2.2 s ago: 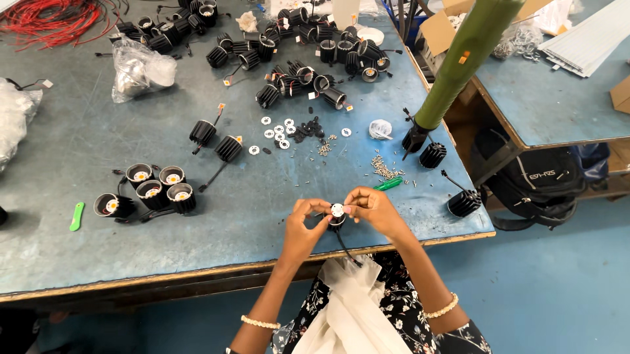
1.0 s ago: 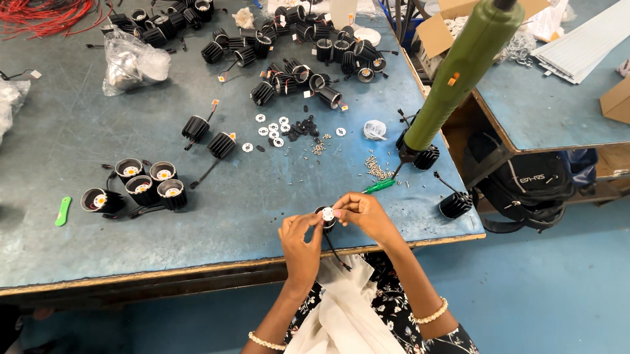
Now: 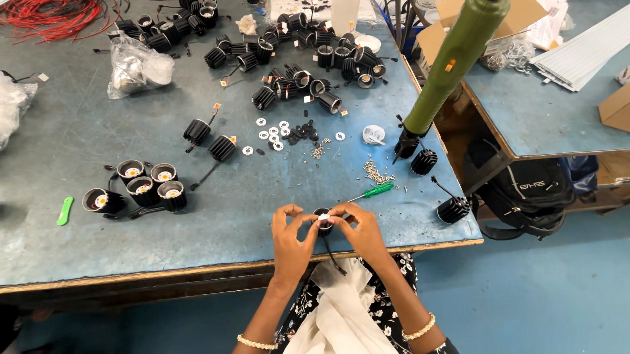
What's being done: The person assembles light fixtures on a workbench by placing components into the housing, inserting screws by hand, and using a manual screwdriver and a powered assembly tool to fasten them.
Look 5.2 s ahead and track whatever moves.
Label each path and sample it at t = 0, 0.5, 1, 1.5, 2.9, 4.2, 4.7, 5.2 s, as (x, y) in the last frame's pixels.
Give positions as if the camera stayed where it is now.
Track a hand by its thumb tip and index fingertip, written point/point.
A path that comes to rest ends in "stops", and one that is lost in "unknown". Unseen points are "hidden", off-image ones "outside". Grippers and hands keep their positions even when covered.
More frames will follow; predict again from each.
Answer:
black finned light housing with cable: (323, 221) (323, 221) (323, 221) (320, 222) (323, 222) (350, 265) (337, 242) (337, 237)
white round LED holder: (324, 217) (321, 216) (321, 216) (320, 221) (323, 221) (349, 263) (335, 242) (334, 237)
left hand: (320, 224)/(315, 219) (315, 221)/(312, 220) (315, 223)/(310, 215) (318, 236)/(319, 217) (324, 239)/(321, 222) (354, 290)/(344, 259) (339, 262)/(334, 242) (334, 253)/(329, 229)
right hand: (331, 219)/(331, 215) (325, 215)/(326, 215) (326, 214)/(327, 215) (323, 217)/(327, 217) (345, 219)/(344, 219) (362, 279)/(364, 277) (350, 257)/(341, 224) (335, 254)/(329, 222)

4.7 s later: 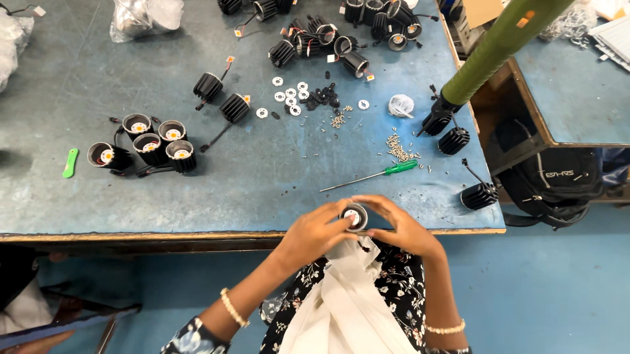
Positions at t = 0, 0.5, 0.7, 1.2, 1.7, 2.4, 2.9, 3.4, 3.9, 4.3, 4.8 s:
left hand: (356, 240)/(352, 219) (349, 228)/(345, 202) (349, 228)/(347, 206) (354, 234)/(351, 216) (355, 231)/(351, 213) (350, 232)/(350, 208) (345, 230)/(355, 210) (342, 227)/(351, 209) (341, 227)/(351, 213) (341, 229)/(353, 214) (346, 229)/(353, 213)
right hand: (367, 234)/(359, 199) (349, 228)/(345, 194) (348, 227)/(344, 196) (353, 232)/(354, 202) (358, 230)/(358, 199) (353, 232)/(353, 203) (353, 229)/(352, 204) (355, 229)/(350, 204) (355, 230)/(353, 204) (355, 232)/(353, 206) (357, 231)/(349, 200)

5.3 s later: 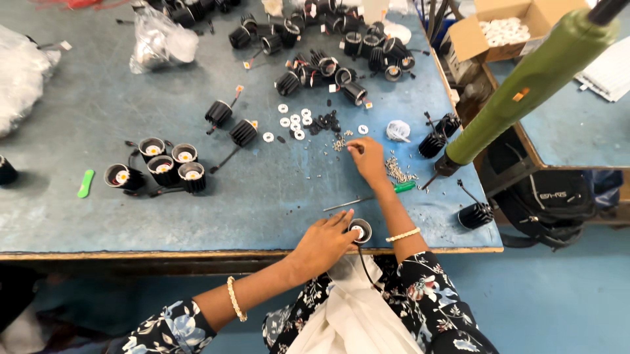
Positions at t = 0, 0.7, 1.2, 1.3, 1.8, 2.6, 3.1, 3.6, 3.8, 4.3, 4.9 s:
black finned light housing with cable: (359, 232) (357, 233) (359, 233) (359, 233) (358, 232) (362, 227) (362, 225) (362, 225) (360, 225) (358, 220) (357, 219)
white round LED holder: (358, 232) (356, 233) (357, 234) (357, 234) (357, 232) (361, 227) (361, 225) (361, 226) (359, 225) (356, 220) (355, 219)
olive green electric screwdriver: (517, 95) (517, 95) (517, 95) (493, 65) (521, 74) (505, 90) (495, 77) (489, 90) (491, 101) (449, 155) (428, 160)
small silver screw: (346, 145) (368, 164) (407, 160) (409, 162) (419, 184) (409, 199) (403, 192) (410, 177) (401, 193) (360, 214) hidden
right hand: (348, 147)/(348, 142) (371, 168)/(368, 163) (405, 160)/(406, 159) (407, 163)/(409, 162) (418, 185)/(428, 188) (408, 201)/(414, 200) (403, 195)/(410, 192) (466, 135)/(471, 91) (497, 117)/(458, 115) (463, 182)/(417, 169) (440, 184)/(407, 171)

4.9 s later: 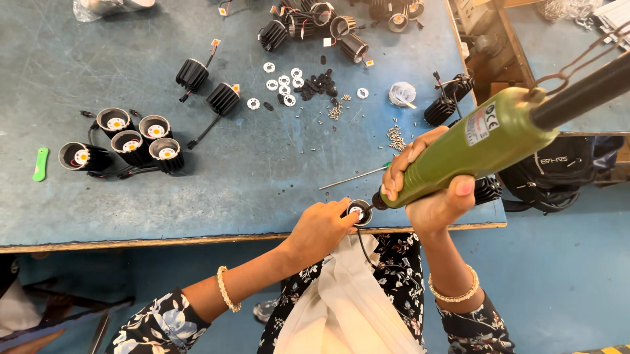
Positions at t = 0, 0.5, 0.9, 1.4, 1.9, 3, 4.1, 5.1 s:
olive green electric screwdriver: (461, 152) (446, 161) (443, 153) (557, 151) (561, 149) (561, 162) (566, 126) (583, 136)
small silver screw: hidden hidden hidden hidden hidden (328, 103) (369, 209) (400, 238)
left hand: (355, 233)/(353, 217) (351, 231)/(352, 219) (353, 231)/(350, 222) (353, 217)/(354, 199) (353, 226)/(353, 182) (328, 103)/(321, 103) (371, 212)/(362, 183) (358, 227)/(362, 189)
right hand: (470, 182)/(421, 155) (447, 192)/(408, 164) (446, 184)/(405, 159) (625, 212)/(498, 163) (616, 213)/(500, 161) (613, 224)/(500, 175) outside/(502, 148) outside/(517, 161)

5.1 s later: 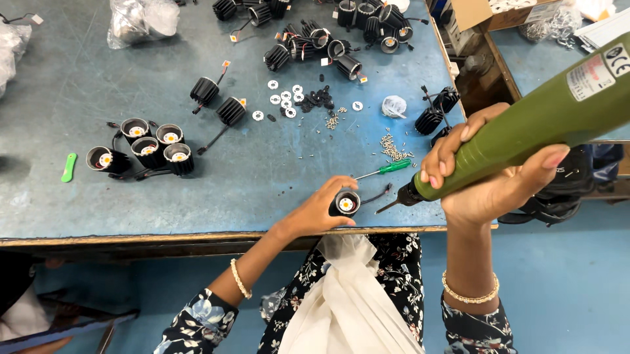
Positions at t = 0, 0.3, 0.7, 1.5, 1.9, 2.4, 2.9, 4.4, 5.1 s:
olive green electric screwdriver: (532, 126) (516, 129) (478, 148) (453, 155) (443, 157) (423, 156) (420, 151) (442, 129) (431, 133)
small silver screw: (377, 212) (371, 213) (357, 207) hidden hidden hidden hidden hidden hidden
left hand: (352, 223)/(355, 188) (358, 228)/(351, 200) (343, 222)/(350, 208) (344, 223)/(350, 212) (347, 226)/(350, 212) (349, 225)/(348, 209) (350, 224)/(349, 208) (359, 222)/(343, 180) (362, 220)/(356, 188)
right hand: (570, 164)/(472, 146) (547, 166)/(459, 148) (490, 179)/(432, 152) (458, 185)/(414, 155) (443, 186)/(405, 156) (419, 189)/(393, 153) (420, 180)/(389, 151) (458, 151)/(405, 136) (446, 154)/(393, 143)

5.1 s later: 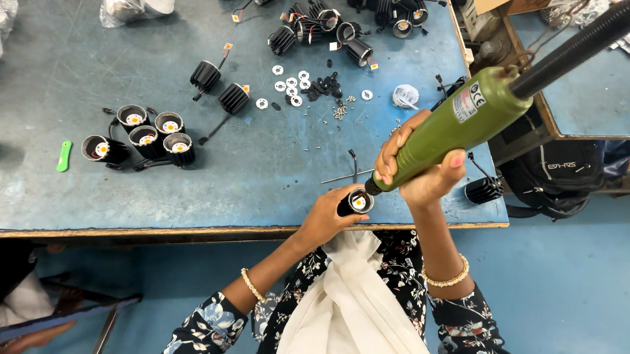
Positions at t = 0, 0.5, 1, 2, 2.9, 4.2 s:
black finned light housing with cable: (356, 204) (357, 204) (355, 204) (356, 202) (366, 208) (367, 187)
olive green electric screwdriver: (445, 130) (441, 134) (433, 139) (452, 115) (549, 40) (549, 40)
left hand: (367, 219)/(362, 186) (367, 220)/(361, 186) (367, 220)/(360, 186) (369, 217)/(358, 184) (373, 234)/(370, 188) (275, 333)/(214, 275)
right hand: (468, 160)/(406, 143) (469, 162)/(399, 149) (379, 137)/(390, 148) (392, 133)/(409, 126) (384, 198)/(366, 184) (358, 199)/(365, 172)

